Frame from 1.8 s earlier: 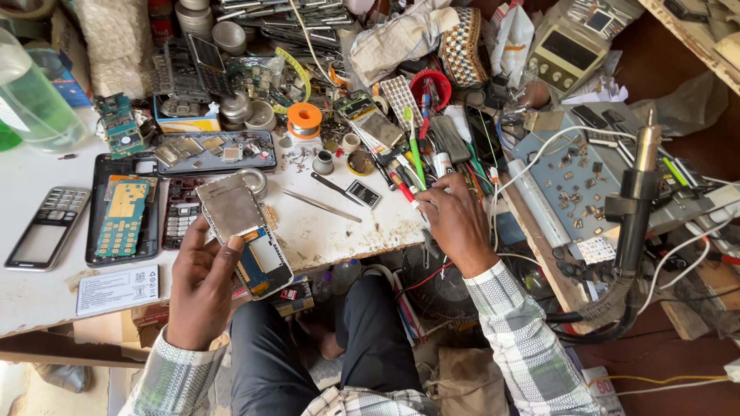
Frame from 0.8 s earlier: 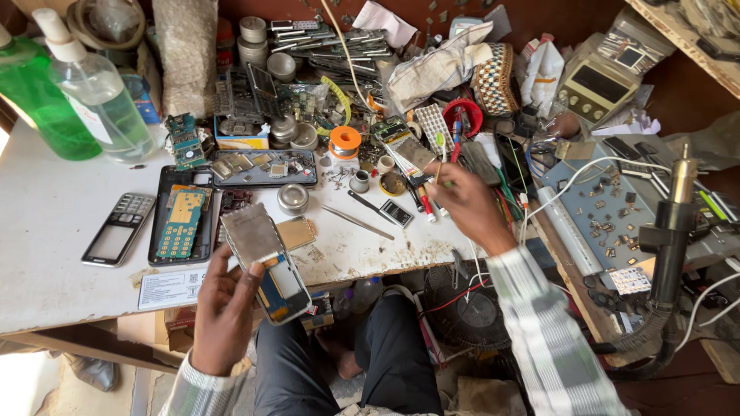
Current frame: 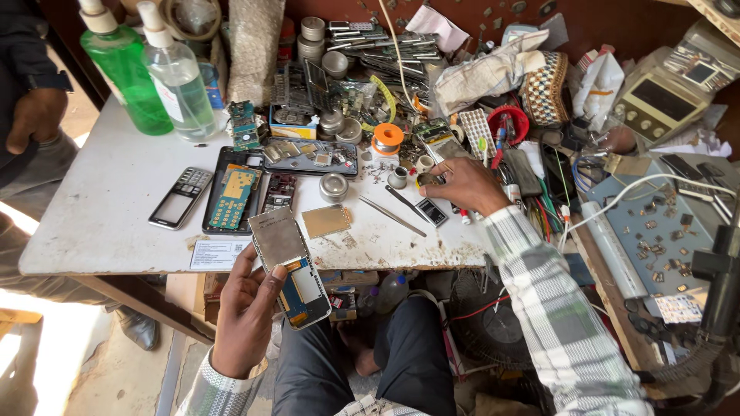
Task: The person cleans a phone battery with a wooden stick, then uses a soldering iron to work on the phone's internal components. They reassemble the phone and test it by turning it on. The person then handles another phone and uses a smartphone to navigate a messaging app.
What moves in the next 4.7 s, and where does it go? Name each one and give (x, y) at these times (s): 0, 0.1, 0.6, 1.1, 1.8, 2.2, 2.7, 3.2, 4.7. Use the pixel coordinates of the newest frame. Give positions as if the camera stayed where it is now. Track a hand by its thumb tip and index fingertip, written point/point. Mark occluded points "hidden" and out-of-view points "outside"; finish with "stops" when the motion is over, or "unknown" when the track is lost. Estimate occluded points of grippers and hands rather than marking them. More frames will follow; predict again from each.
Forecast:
opened phone board with metal-backed display: (289, 267) (287, 266) (308, 252) (319, 240) (334, 223) (338, 218) (338, 217) (345, 216) (345, 210)
thin wooden stick: (439, 180) (433, 181) (405, 188) (370, 225) (371, 225) (372, 221) (385, 219) (415, 207) (370, 198)
small round tin of flux: (429, 181) (417, 187) (367, 226) (367, 226) (367, 226) (367, 226) (367, 226) (367, 226) hidden
left hand: (279, 273)/(270, 243) (278, 269)/(270, 240) (295, 254)/(292, 222) (309, 240)/(309, 213) (320, 220)/(324, 201) (325, 217)/(329, 201) (325, 216)/(329, 198) (333, 213)/(336, 195) (334, 210)/(327, 187)
right hand: (419, 195)/(434, 175) (414, 206)/(420, 183) (401, 196)/(391, 182) (381, 226)/(379, 217) (381, 229)/(378, 219) (382, 229)/(379, 219) (387, 223)/(387, 217) (419, 211)/(414, 206) (376, 200)/(376, 193)

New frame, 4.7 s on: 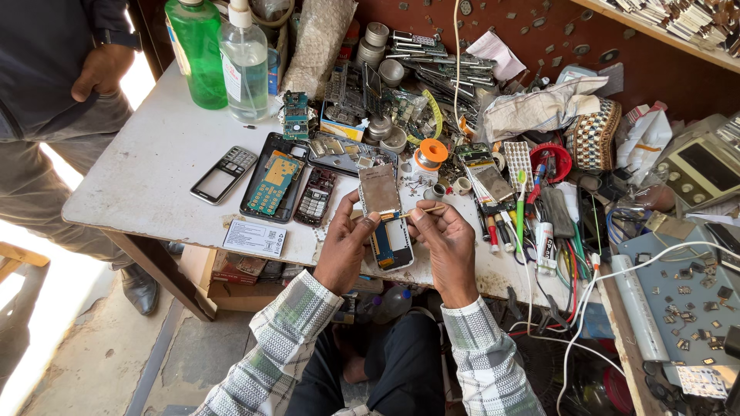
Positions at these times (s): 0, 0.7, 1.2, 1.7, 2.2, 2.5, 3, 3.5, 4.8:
opened phone board with metal-backed display: (385, 217) (385, 216) (384, 216) (385, 218) (382, 213) (382, 213) (381, 213) (385, 218) (397, 234)
thin wooden stick: (419, 211) (421, 210) (443, 208) (488, 252) stops
left hand: (376, 216)/(370, 191) (372, 212)/(370, 193) (373, 213)/(370, 193) (373, 215)/(363, 192) (374, 215)/(365, 192) (374, 216)/(367, 193) (376, 216)/(366, 191) (376, 216)/(368, 192) (391, 237)/(381, 195)
right hand: (418, 214)/(417, 206) (416, 210)/(419, 204) (441, 206)/(444, 204) (482, 244)/(486, 236) (380, 260)/(397, 218) (380, 258)/(395, 220) (382, 256)/(395, 218) (413, 240)/(426, 222) (407, 237)/(423, 181)

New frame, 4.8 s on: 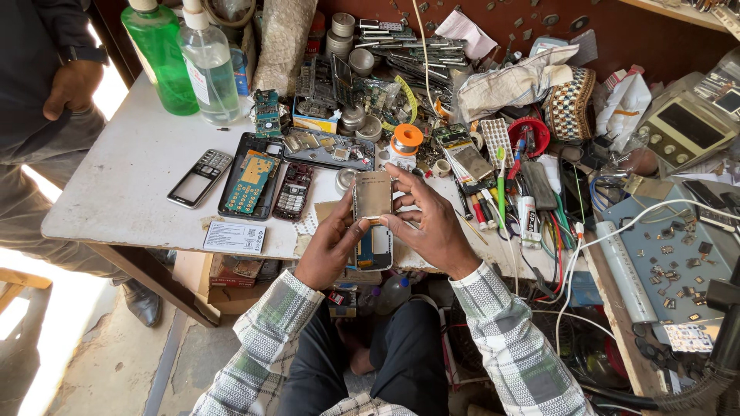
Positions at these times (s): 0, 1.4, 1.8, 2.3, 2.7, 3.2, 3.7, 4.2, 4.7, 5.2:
opened phone board with metal-backed display: (372, 220) (383, 198) stops
left hand: (367, 224)/(356, 184) (373, 203)/(361, 150) (371, 201)/(352, 143) (371, 205)/(391, 190) (368, 209)/(390, 189) (371, 205)/(392, 185) (373, 206)/(391, 187) (369, 206)/(389, 188) (369, 206)/(389, 185) (369, 205)/(389, 181)
right hand: (381, 221)/(391, 164) (391, 200)/(408, 147) (388, 199)/(406, 145) stops

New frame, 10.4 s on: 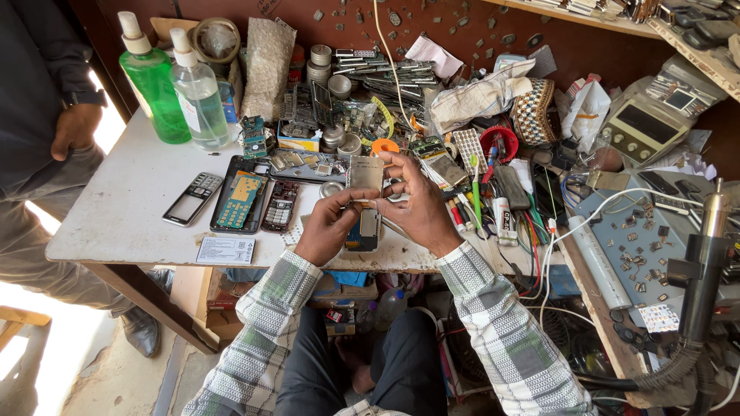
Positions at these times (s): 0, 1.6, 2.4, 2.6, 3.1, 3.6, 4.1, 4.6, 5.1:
opened phone board with metal-backed display: (364, 203) hidden hidden (359, 220) (372, 211) stops
yellow soldering iron: hidden outside outside outside (474, 295) (428, 277) (425, 275) stops
right hand: (373, 204)/(384, 152) outside outside outside (466, 302)/(499, 296) (421, 284)/(436, 278) (420, 283)/(435, 275) (414, 280)/(429, 274) (414, 281)/(430, 274)

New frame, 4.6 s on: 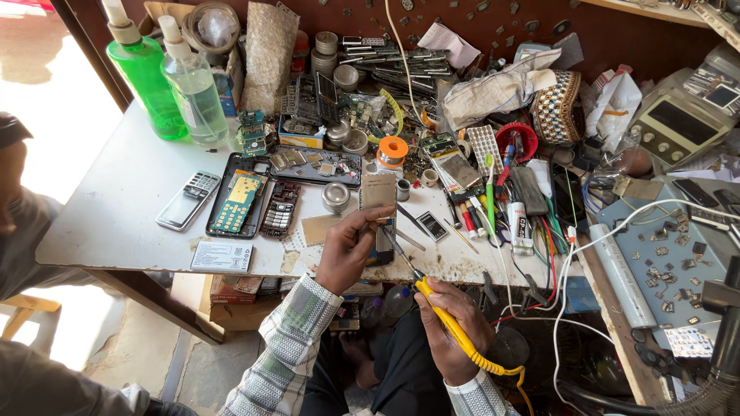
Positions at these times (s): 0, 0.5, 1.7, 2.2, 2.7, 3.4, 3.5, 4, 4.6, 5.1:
left hand: (371, 231)/(389, 210) (374, 230)/(390, 211) (373, 233)/(390, 210) (373, 230)/(390, 211) (372, 231)/(390, 211) (371, 225)/(341, 170) stops

